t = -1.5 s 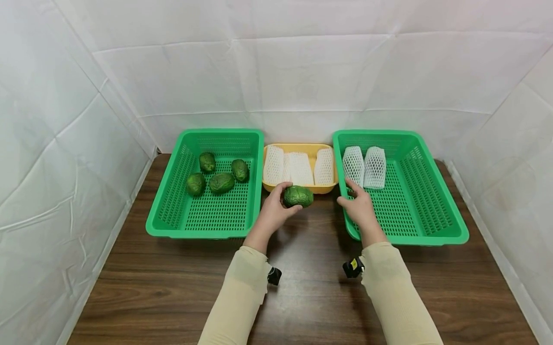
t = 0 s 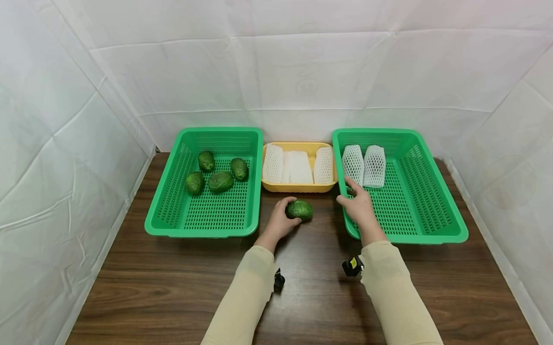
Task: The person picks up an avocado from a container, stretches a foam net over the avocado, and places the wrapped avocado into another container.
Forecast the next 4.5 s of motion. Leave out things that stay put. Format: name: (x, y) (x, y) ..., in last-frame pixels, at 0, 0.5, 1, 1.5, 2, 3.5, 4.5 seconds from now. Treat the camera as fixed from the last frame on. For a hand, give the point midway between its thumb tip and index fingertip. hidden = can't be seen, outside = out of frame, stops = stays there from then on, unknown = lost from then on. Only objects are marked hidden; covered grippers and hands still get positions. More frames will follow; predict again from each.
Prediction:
left hand: (301, 207) (301, 207) (302, 202) (275, 182) (264, 188) stops
right hand: (343, 186) (343, 186) (343, 185) (343, 185) (343, 185) (308, 176) (306, 174)

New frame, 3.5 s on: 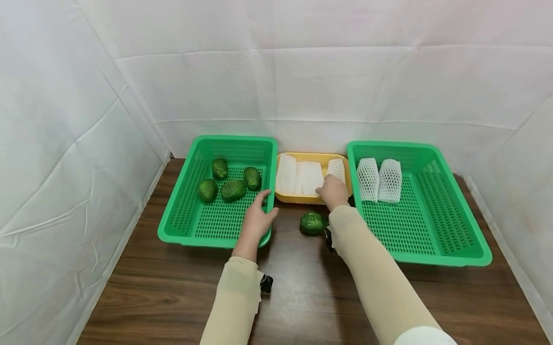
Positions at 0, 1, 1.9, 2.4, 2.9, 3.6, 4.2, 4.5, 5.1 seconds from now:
white foam net: (311, 178) (311, 177) (317, 169) (289, 193) (292, 199) (294, 199) (291, 199) (287, 199) (281, 195)
left hand: (277, 197) (277, 197) (278, 196) (286, 197) (286, 201) (284, 198) (291, 199) (291, 200) (282, 193)
right hand: (321, 186) (319, 184) (326, 175) (301, 199) (300, 198) (309, 192) (301, 194) (302, 196) (313, 211)

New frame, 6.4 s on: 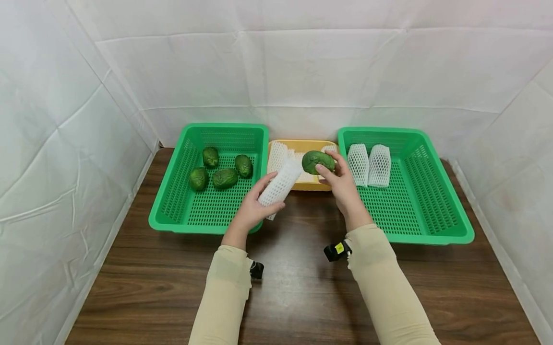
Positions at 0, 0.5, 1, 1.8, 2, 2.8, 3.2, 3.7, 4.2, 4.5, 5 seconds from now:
green avocado: (318, 163) (319, 160) (316, 167) (313, 167) (311, 167) (296, 172) (290, 177) (284, 182) (281, 185) (278, 188) (276, 194)
white foam net: (281, 183) (285, 185) (285, 188) (285, 188) (285, 189) (282, 191) (279, 203) (274, 206) stops
right hand: (322, 159) (326, 149) (318, 155) (311, 161) (310, 162) (302, 166) (298, 168) (294, 172) (290, 176) (288, 178) (283, 186)

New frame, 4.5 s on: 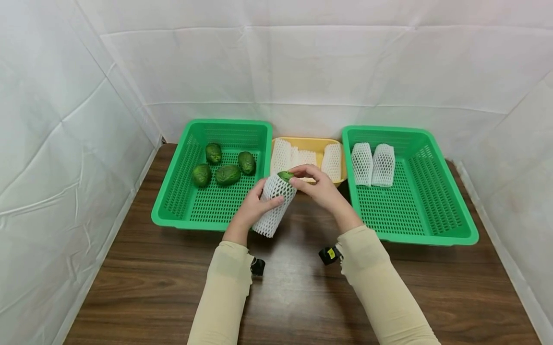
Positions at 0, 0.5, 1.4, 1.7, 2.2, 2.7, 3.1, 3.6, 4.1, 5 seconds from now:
green avocado: (282, 186) (279, 192) (287, 181) (287, 181) (284, 185) (276, 182) (277, 178) (278, 182) (280, 181) (388, 149)
white foam net: (274, 204) (274, 206) (285, 185) (285, 186) (282, 188) (277, 183) (277, 178) (279, 180) (280, 179) (388, 144)
left hand: (283, 184) (278, 179) (280, 180) (281, 182) (282, 182) (275, 176) (273, 175) (280, 181) stops
right hand: (291, 176) (287, 185) (295, 170) (297, 172) (295, 176) (295, 168) (283, 180) (285, 179) (287, 177) (391, 129)

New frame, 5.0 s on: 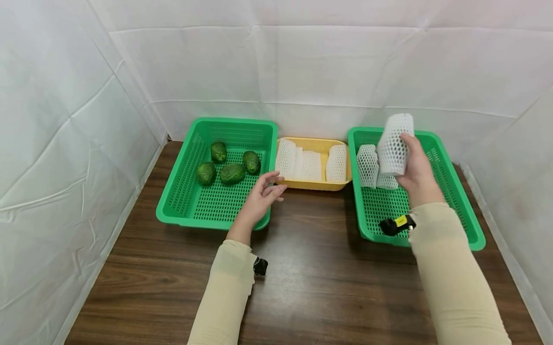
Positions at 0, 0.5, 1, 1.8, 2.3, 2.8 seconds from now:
green avocado: (394, 150) (421, 161) (422, 166) (412, 167) (411, 169) (415, 165)
white foam net: (395, 146) (422, 157) (422, 166) (412, 167) (411, 169) (415, 163)
right hand: (398, 131) (423, 148) (420, 165) (407, 173) (410, 172) (391, 158)

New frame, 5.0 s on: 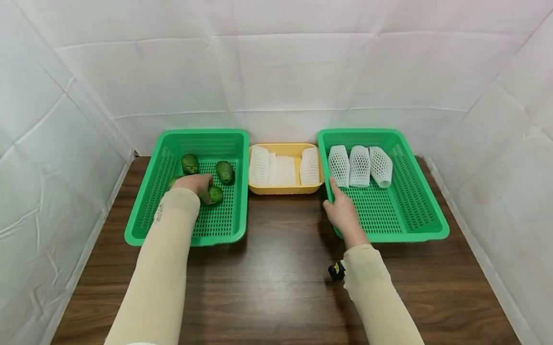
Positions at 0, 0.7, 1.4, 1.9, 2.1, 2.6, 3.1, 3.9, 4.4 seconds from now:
green avocado: (213, 195) (224, 176) (235, 171) (247, 172) (251, 173) (266, 175) (275, 179) (288, 189) (288, 197)
left hand: (217, 192) (231, 176) (239, 171) (250, 171) (255, 172) (269, 174) (280, 181) (292, 187) (292, 195)

